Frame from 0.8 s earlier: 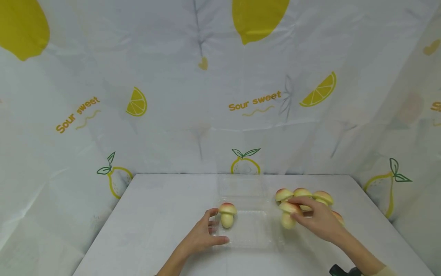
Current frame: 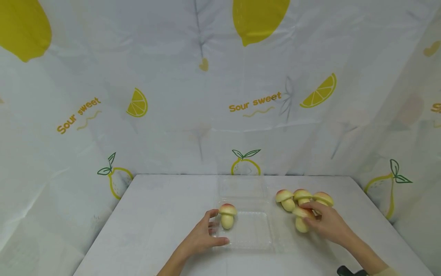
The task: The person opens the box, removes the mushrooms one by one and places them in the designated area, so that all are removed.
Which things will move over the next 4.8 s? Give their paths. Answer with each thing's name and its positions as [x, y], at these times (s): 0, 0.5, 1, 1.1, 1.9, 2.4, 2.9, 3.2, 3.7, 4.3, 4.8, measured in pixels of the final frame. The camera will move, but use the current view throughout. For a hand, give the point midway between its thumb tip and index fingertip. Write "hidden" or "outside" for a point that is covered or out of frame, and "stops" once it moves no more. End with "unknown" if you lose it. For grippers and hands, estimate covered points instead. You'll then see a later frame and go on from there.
right hand: [308, 215] [312, 216] [312, 216] [312, 216] [306, 211] [297, 207] [282, 206] [271, 204] [257, 203] [242, 206] [234, 208]

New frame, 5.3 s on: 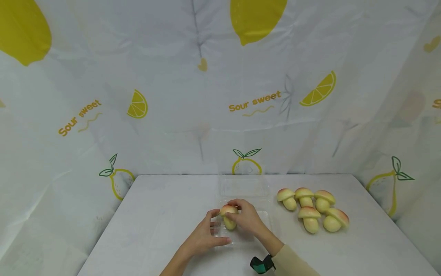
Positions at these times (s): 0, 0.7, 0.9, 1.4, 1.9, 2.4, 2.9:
yellow toy mushroom with red-tinged cap: [229, 217] [235, 215] [237, 215] [248, 211] [265, 208] [280, 207] [289, 212]
right hand: [231, 211] [237, 209] [240, 208] [252, 204] [269, 201] [285, 200] [294, 205]

